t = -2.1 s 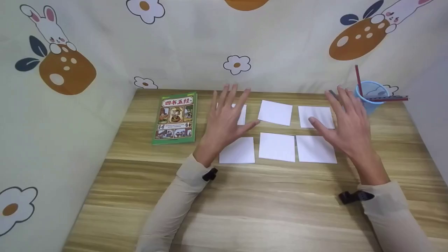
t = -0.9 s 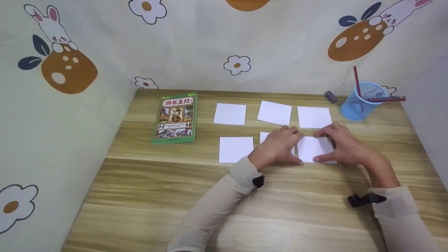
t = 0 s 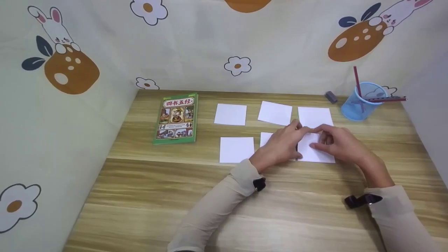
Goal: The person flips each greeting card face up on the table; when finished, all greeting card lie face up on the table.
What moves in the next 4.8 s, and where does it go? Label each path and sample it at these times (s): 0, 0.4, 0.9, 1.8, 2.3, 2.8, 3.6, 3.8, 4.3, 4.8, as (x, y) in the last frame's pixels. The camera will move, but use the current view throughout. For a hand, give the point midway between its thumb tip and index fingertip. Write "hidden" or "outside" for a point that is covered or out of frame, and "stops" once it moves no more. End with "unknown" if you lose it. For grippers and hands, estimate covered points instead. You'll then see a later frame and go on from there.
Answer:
left hand: (306, 144) (310, 129) (309, 132) (297, 137) (274, 135) (267, 147) (266, 147) (266, 146) (267, 142) (268, 143)
right hand: (309, 141) (322, 129) (324, 132) (315, 140) (315, 140) (308, 140) (274, 145) (274, 145) (273, 143) (272, 140)

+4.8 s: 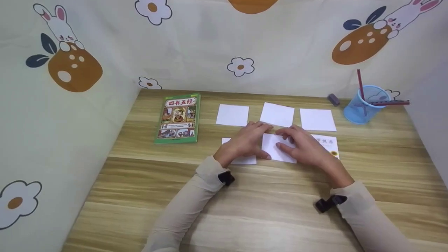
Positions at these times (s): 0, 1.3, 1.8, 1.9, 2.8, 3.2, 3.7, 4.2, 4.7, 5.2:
pink magnolia greeting card: (279, 148) (273, 135) (282, 134) (282, 139) (282, 146) stops
left hand: (270, 145) (275, 125) (270, 123) (272, 129) (267, 146) (259, 152) (240, 151) (236, 146) (235, 122) (239, 116)
right hand: (274, 141) (276, 135) (283, 125) (282, 129) (276, 152) (275, 151) (256, 150) (235, 157) (239, 135) (234, 147)

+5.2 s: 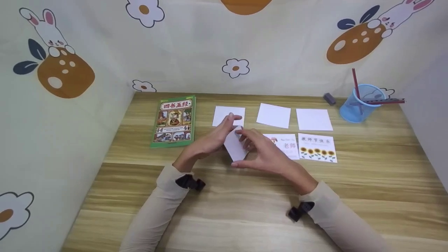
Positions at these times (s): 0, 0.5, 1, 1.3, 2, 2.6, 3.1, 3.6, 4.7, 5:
plum blossom greeting card: (236, 145) (242, 134) (241, 136) (237, 139) (233, 149) stops
left hand: (235, 119) (232, 126) (226, 139) (222, 142) (220, 147) (220, 147) (238, 142) (288, 132) (307, 123) (309, 120)
right hand: (231, 149) (242, 135) (245, 137) (244, 139) (241, 157) (242, 156) (274, 135) (312, 123) (316, 122) (321, 121)

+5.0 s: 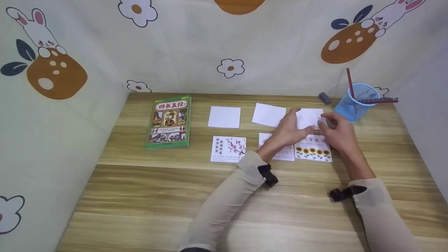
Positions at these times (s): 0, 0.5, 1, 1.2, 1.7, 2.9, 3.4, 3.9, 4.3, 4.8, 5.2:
calligraphy card reading 老师您辛苦了: (310, 119) (311, 117) (305, 112) (299, 111) (301, 118) (308, 120) stops
calligraphy card reading 师恩难忘: (269, 115) (269, 115) (269, 115) (269, 115) (269, 115) (269, 115) (269, 115) (272, 113) (277, 111) (283, 112) (283, 110)
left hand: (304, 119) (300, 117) (305, 109) (299, 109) (294, 118) (253, 119) (255, 123) (261, 116) (271, 115) (273, 124) (268, 130)
right hand: (316, 120) (324, 115) (311, 112) (302, 122) (305, 128) (302, 125) (273, 127) (271, 130) (274, 125) (285, 119) (291, 113)

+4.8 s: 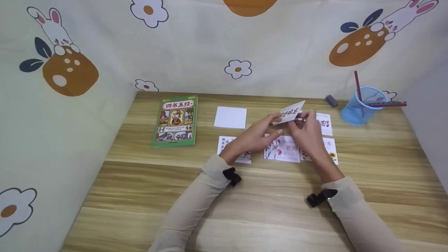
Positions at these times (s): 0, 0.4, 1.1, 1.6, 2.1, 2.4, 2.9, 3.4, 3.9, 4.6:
calligraphy card reading 师恩难忘: (289, 113) (289, 112) (276, 119) stops
calligraphy card reading 桃李满天下: (230, 118) (230, 118) (230, 118) (230, 118) (230, 118) (230, 117) (232, 116) (238, 111) (242, 110) (239, 118)
left hand: (279, 125) (274, 131) (269, 137) (268, 130) (231, 120) (223, 121) (224, 116) (234, 111) (238, 121) (234, 137)
right hand: (291, 121) (297, 115) (281, 126) (277, 132) (268, 126) (244, 131) (235, 134) (236, 129) (247, 113) (241, 132)

